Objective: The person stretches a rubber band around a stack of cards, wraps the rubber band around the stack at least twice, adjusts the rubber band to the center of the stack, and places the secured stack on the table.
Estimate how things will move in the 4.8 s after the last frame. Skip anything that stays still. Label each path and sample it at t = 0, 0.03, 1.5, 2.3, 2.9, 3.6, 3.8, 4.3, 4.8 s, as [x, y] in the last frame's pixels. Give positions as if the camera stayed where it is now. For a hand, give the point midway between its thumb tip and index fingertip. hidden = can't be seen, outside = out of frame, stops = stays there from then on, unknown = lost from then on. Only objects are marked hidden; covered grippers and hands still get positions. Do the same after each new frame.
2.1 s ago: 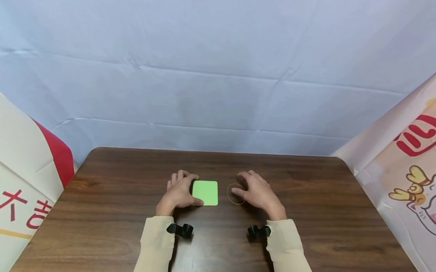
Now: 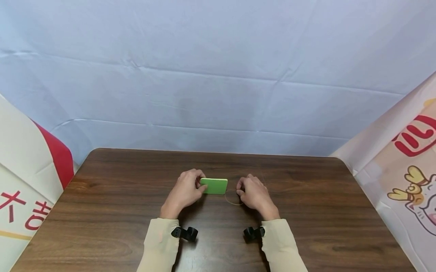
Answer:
stack of green cards: [213, 186] [213, 186] [214, 184] [214, 177] [217, 176] [221, 180] [221, 181] [227, 187] [230, 188]
thin yellow rubber band: [234, 196] [234, 196] [238, 200] [247, 169] [245, 175] [237, 185] [238, 185] [235, 188] [230, 190]
left hand: [211, 184] [211, 184] [213, 185] [214, 178] [217, 177] [219, 181] [220, 182] [225, 186] [228, 187]
right hand: [242, 192] [243, 192] [242, 195] [251, 163] [241, 174] [234, 184] [233, 184] [230, 187] [227, 192]

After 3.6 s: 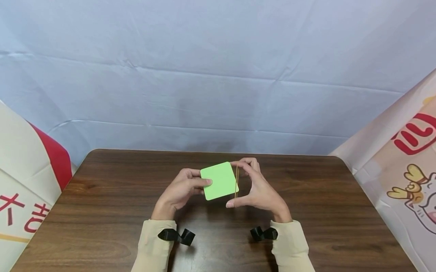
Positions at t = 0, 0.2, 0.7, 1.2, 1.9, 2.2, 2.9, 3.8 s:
stack of green cards: [219, 181] [220, 181] [226, 187] [229, 188] [208, 162] [204, 159] [195, 150] [211, 172]
thin yellow rubber band: [236, 185] [237, 185] [234, 188] [229, 190] [213, 181] [214, 174] [206, 159] [226, 175]
left hand: [218, 181] [219, 182] [224, 187] [227, 187] [209, 166] [204, 163] [196, 154] [210, 174]
right hand: [233, 184] [232, 184] [229, 187] [226, 192] [223, 205] [233, 193] [229, 162] [231, 174]

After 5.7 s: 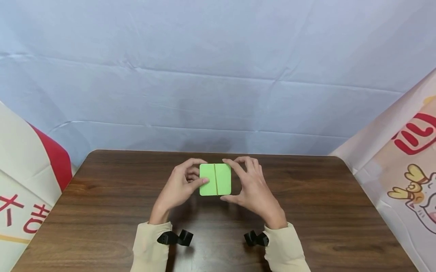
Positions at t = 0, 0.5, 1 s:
stack of green cards: [215, 179] [217, 189] [220, 191]
thin yellow rubber band: [216, 179] [217, 189] [220, 191]
left hand: [213, 173] [216, 189] [220, 192]
right hand: [227, 179] [227, 189] [230, 190]

